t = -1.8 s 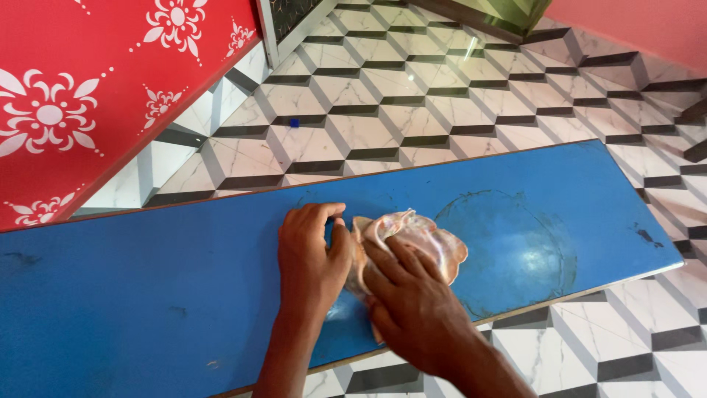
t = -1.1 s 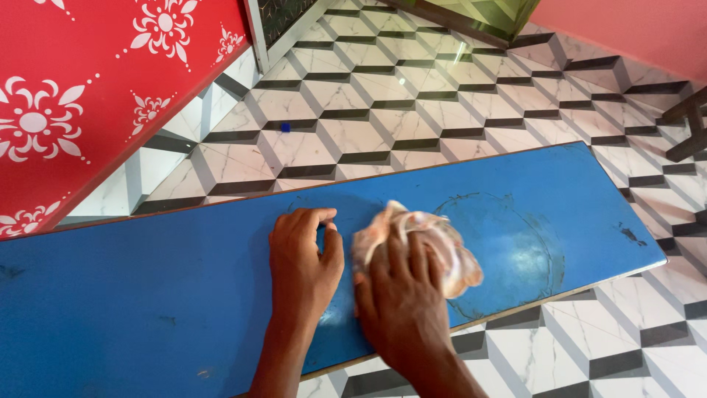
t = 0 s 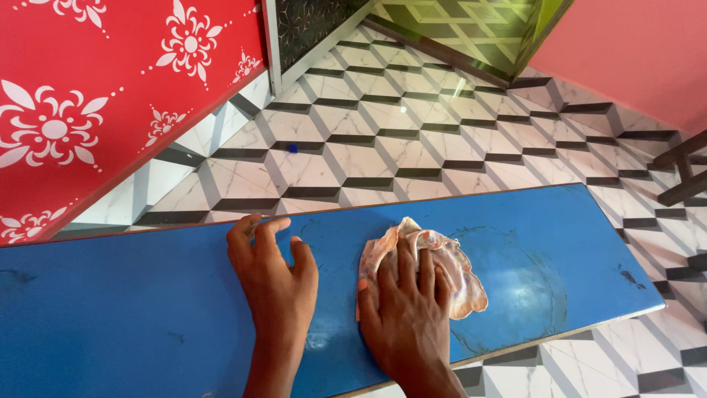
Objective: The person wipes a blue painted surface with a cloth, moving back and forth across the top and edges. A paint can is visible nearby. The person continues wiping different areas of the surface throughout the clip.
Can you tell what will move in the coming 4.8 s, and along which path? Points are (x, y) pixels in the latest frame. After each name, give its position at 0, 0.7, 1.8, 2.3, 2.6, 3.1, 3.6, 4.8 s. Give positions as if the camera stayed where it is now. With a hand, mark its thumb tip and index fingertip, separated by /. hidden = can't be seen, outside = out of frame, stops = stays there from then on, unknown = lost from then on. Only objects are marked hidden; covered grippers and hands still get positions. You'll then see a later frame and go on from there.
peach and white cloth: (425, 256) (417, 253) (357, 239) (282, 294) (266, 307) (285, 302) (194, 242) (388, 245)
left hand: (295, 240)/(285, 225) (246, 280)/(238, 261) (172, 275)/(166, 239) (174, 275)/(169, 244) (171, 275)/(168, 247) (109, 267)/(112, 256) (57, 271)/(43, 253) (284, 269)/(267, 238)
right hand: (368, 282)/(393, 246) (360, 286)/(383, 247) (316, 276)/(327, 234) (231, 357)/(245, 306) (227, 393)/(223, 341) (226, 360)/(244, 302) (128, 297)/(145, 247) (336, 286)/(349, 230)

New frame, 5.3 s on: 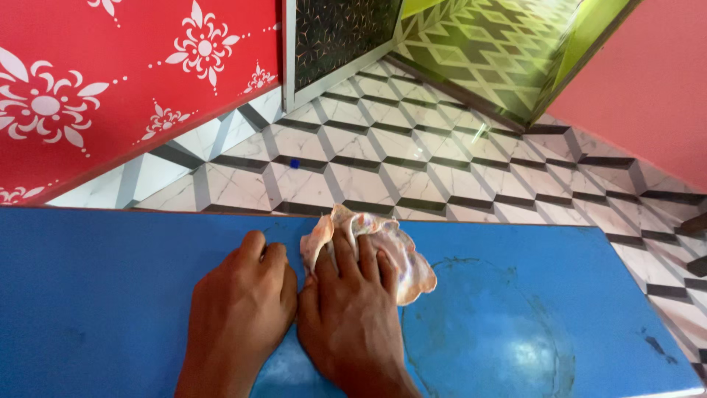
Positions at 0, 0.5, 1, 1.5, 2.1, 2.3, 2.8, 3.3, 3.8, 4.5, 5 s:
peach and white cloth: (373, 243) (495, 253) (412, 251) (479, 246) (588, 244) (612, 257) (619, 282) (603, 275) (645, 330) (601, 383) (588, 373)
left hand: (286, 265)/(274, 274) (284, 257)/(276, 270) (289, 259)/(279, 269) (370, 292)/(365, 255) (367, 280)/(357, 248) (374, 285)/(365, 254) (398, 304)/(385, 269) (487, 345)/(481, 285) (487, 336)/(474, 278) outside/(554, 384) (521, 396)/(550, 356)
right hand: (312, 281)/(326, 239) (437, 267)/(459, 234) (376, 303)/(376, 257) (422, 271)/(432, 244) (547, 261)/(548, 240) (585, 277)/(592, 261) (579, 301)/(596, 268) (578, 306)/(581, 272) (642, 354)/(637, 330) (610, 376)/(603, 373) (571, 376)/(577, 380)

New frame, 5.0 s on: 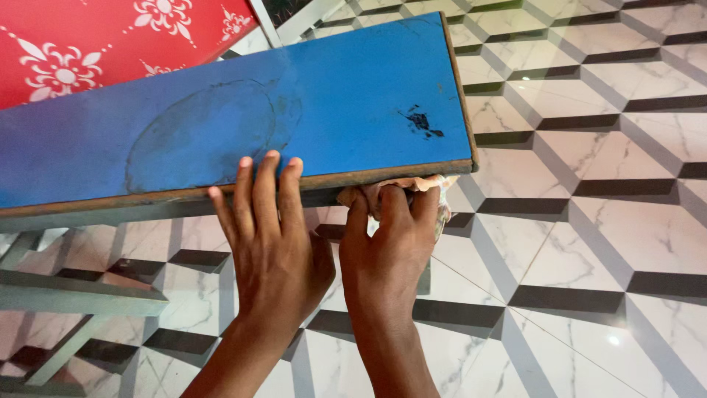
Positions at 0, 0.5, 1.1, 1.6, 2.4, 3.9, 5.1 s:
peach and white cloth: (395, 195) (419, 244) (428, 220) (436, 225) (424, 244) (499, 172) (439, 238)
left hand: (304, 232)/(290, 166) (359, 227)/(347, 174) (400, 221)/(381, 223) (423, 233)/(412, 208) (419, 255)/(417, 244) (456, 200)/(455, 191) (419, 262)/(419, 242)
right hand: (361, 199)/(370, 203) (390, 242)/(407, 244) (427, 229)/(423, 220) (444, 223)/(419, 206) (437, 242)/(410, 233) (474, 185)/(464, 186) (430, 253)/(420, 247)

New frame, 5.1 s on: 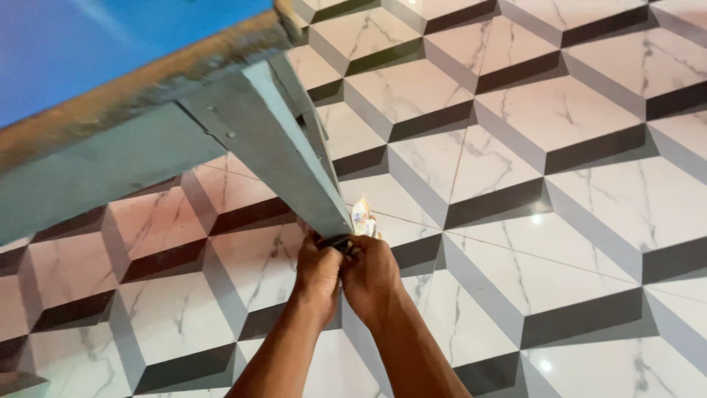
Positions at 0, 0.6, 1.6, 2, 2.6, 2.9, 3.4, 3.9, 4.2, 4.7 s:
peach and white cloth: (361, 221) (286, 128) outside outside outside outside outside outside outside outside
left hand: (343, 256)/(341, 231) (125, 251)/(119, 202) outside outside outside outside outside outside outside outside
right hand: (356, 241)/(343, 237) (242, 122)/(240, 111) outside outside outside outside outside outside outside outside

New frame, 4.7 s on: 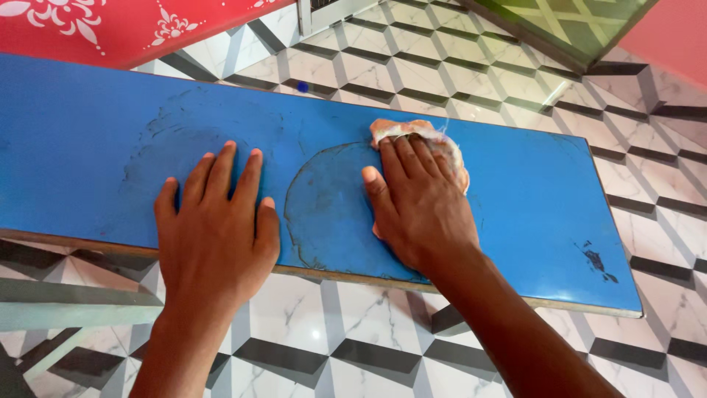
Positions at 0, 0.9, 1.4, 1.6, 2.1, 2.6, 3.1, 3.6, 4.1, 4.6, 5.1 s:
peach and white cloth: (425, 144) (414, 169) (545, 176) (585, 185) (316, 135) (293, 140) (296, 123) (272, 130) (271, 133) (258, 124) (122, 137)
left hand: (265, 202)/(254, 153) (271, 204)/(275, 180) (260, 199)/(264, 178) (260, 198)/(264, 178) (251, 199)/(257, 179) (216, 186)/(187, 172) (189, 174)/(175, 202) (157, 144)/(148, 158) (153, 156)/(154, 141) (72, 140)/(60, 152) (38, 128)/(33, 133)
right hand: (376, 173)/(391, 141) (350, 191)/(384, 165) (506, 187)/(507, 165) (552, 188)/(555, 172) (267, 161)/(289, 137) (238, 162)/(263, 142) (242, 147)/(268, 124) (218, 165)/(249, 136) (225, 165)/(253, 136) (198, 143)/(248, 116) (71, 183)/(100, 146)

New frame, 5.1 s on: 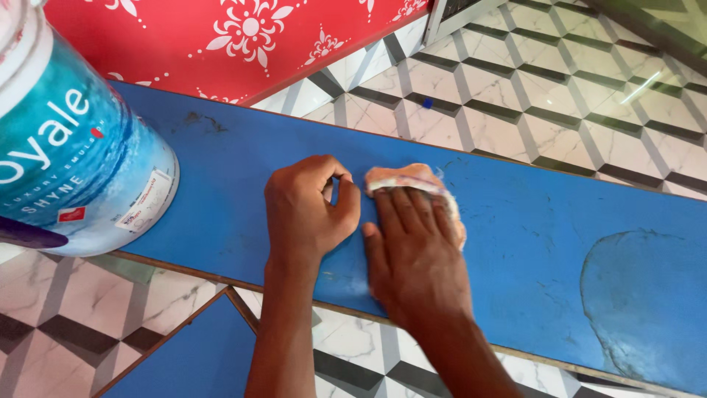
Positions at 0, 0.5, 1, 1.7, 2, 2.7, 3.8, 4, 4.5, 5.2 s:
peach and white cloth: (414, 189) (558, 209) (425, 194) (442, 271) (439, 275) (439, 274) (594, 213) (558, 206) (463, 190) (329, 184)
left hand: (346, 178)/(341, 182) (342, 167)/(339, 171) (327, 157)/(323, 164) (328, 159)/(324, 165) (329, 160)/(324, 166) (331, 161)/(325, 164) (327, 158)/(319, 170) (320, 157)/(312, 167) (300, 169)/(287, 143) (248, 160)/(254, 149)
right hand: (370, 231)/(384, 193) (486, 216)/(517, 190) (394, 244)/(395, 202) (437, 321)/(431, 294) (435, 317)/(429, 294) (433, 322)/(427, 289) (540, 219)/(559, 186) (500, 220)/(528, 186) (415, 228)/(435, 182) (303, 249)/(302, 196)

